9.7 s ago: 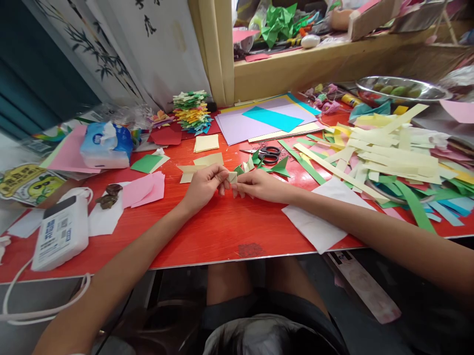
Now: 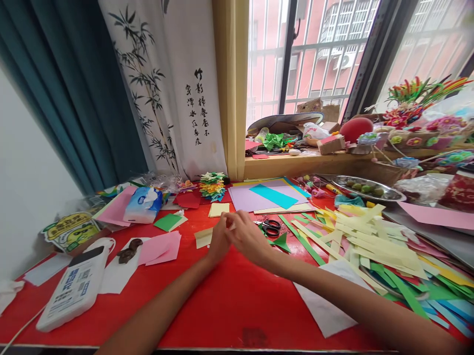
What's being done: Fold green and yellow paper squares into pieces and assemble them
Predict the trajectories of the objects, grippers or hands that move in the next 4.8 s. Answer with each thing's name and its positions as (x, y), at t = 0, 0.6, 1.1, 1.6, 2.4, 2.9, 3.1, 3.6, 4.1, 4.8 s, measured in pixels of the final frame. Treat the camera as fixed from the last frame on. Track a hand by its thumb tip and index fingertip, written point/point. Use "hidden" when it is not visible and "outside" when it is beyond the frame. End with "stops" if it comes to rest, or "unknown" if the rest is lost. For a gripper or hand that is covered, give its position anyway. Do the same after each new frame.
right hand: (228, 232)/(222, 222) (256, 226)/(251, 235) (258, 227)/(250, 228) (256, 229)/(254, 235) (258, 227)/(254, 233) (259, 228)/(255, 234) (259, 228)/(255, 234) (259, 228)/(255, 235) (256, 230)/(254, 234) (256, 231)/(255, 237)

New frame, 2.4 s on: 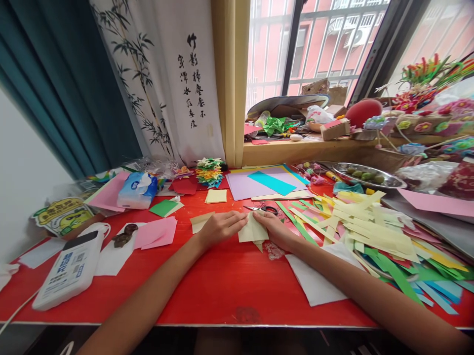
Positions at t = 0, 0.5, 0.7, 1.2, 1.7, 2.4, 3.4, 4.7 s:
left hand: (239, 226)/(247, 221) (246, 226)/(250, 223) (248, 227)/(251, 221) (250, 230)/(248, 227) (250, 230)/(247, 230) (250, 226)/(251, 229) (247, 218)/(243, 222) (244, 215)/(242, 220)
right hand: (254, 213)/(250, 219) (255, 214)/(250, 220) (255, 214)/(250, 220) (255, 214)/(251, 221) (252, 216)/(250, 219) (252, 217)/(251, 223) (247, 222)/(246, 223) (255, 214)/(248, 208)

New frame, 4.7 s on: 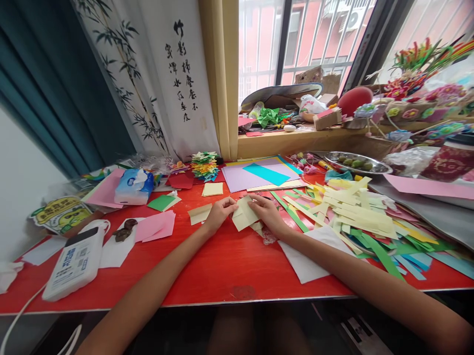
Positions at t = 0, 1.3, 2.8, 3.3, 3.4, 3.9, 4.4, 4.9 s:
pale yellow paper square: (244, 214) (241, 219) (236, 222) stops
right hand: (250, 203)/(243, 198) (245, 208)/(237, 206) (242, 213)/(243, 218) (243, 213)/(242, 218) (243, 213)/(242, 218) (243, 212)/(237, 210) (243, 209)/(236, 209) (244, 209)/(243, 217)

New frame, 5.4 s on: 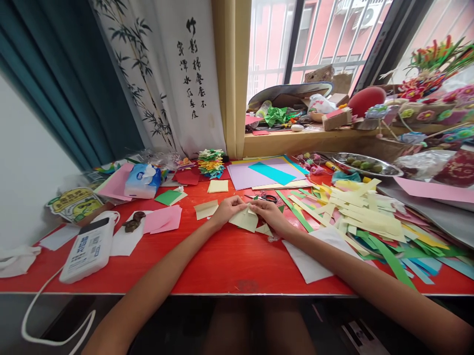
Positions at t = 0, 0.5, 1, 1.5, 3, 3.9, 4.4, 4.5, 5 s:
right hand: (250, 206)/(247, 209) (251, 206)/(252, 214) (251, 205)/(252, 213) (251, 210)/(253, 217) stops

